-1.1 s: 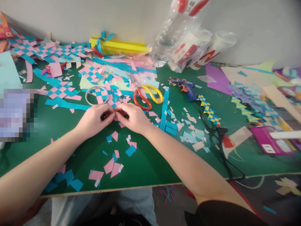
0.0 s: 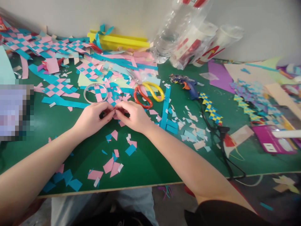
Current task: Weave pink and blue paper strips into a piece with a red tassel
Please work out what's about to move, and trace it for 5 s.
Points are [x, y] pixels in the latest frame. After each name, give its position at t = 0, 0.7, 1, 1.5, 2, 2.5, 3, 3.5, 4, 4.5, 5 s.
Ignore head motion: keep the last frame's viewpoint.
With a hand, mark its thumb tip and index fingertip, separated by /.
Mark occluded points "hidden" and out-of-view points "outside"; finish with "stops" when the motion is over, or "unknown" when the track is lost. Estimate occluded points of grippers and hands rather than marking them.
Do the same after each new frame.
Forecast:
red tassel: [111, 114] [109, 121] [109, 122] [110, 131] [112, 131] [120, 132] [120, 132] [120, 132] [120, 132] [119, 130] [119, 129]

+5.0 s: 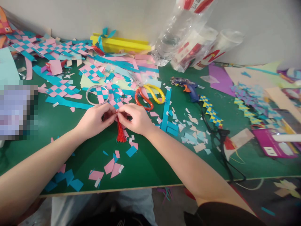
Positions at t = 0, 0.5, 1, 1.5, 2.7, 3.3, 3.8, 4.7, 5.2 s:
red tassel: [120, 131] [120, 131] [120, 129] [119, 128] [117, 125] [117, 125] [118, 129] stops
right hand: [119, 114]/[119, 118] [119, 113]/[118, 117] [119, 113]/[119, 117] [119, 112]/[118, 116] [119, 109]/[114, 106] [117, 112]/[117, 114] [117, 112]/[119, 116] [119, 113]/[114, 114] [120, 112]/[116, 114]

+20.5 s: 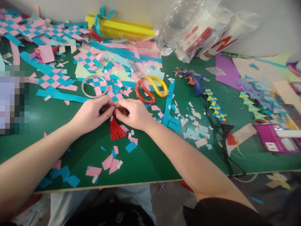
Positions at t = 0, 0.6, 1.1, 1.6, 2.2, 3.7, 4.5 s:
left hand: [112, 109]/[112, 111] [111, 109]/[111, 110] [112, 109]/[112, 110] [112, 109]/[112, 111] [112, 109]/[112, 111] [111, 106]/[110, 110] [109, 103]/[109, 106]
right hand: [117, 111]/[117, 113] [116, 111]/[117, 113] [116, 110]/[117, 113] [117, 111]/[117, 114] [117, 110]/[118, 115] [115, 109]/[117, 110] [118, 105]/[112, 105]

